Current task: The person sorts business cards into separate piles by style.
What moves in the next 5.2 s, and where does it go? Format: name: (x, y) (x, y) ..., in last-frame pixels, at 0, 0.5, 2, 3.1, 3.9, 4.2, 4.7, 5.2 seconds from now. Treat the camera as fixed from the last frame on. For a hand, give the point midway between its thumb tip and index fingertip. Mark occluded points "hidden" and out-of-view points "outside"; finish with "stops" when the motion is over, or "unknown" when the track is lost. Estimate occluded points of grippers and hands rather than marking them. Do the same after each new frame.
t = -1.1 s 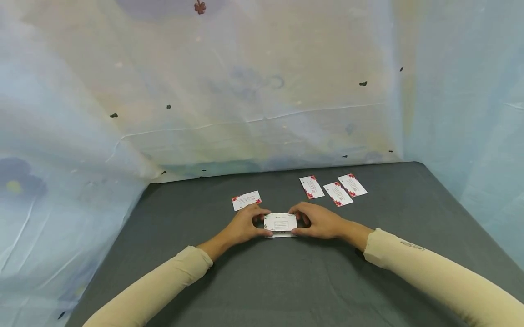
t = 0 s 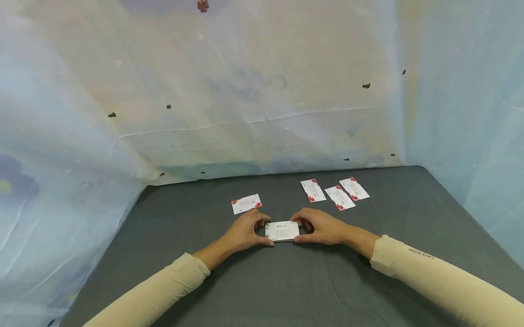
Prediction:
left hand: (270, 234) (270, 235) (268, 234) (235, 206) stops
right hand: (290, 232) (290, 233) (291, 233) (257, 200) (252, 201) stops

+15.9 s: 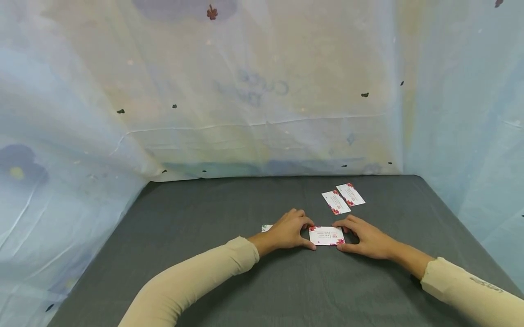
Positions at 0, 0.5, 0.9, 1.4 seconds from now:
right hand: (332, 239) (331, 238) (332, 238) (335, 229)

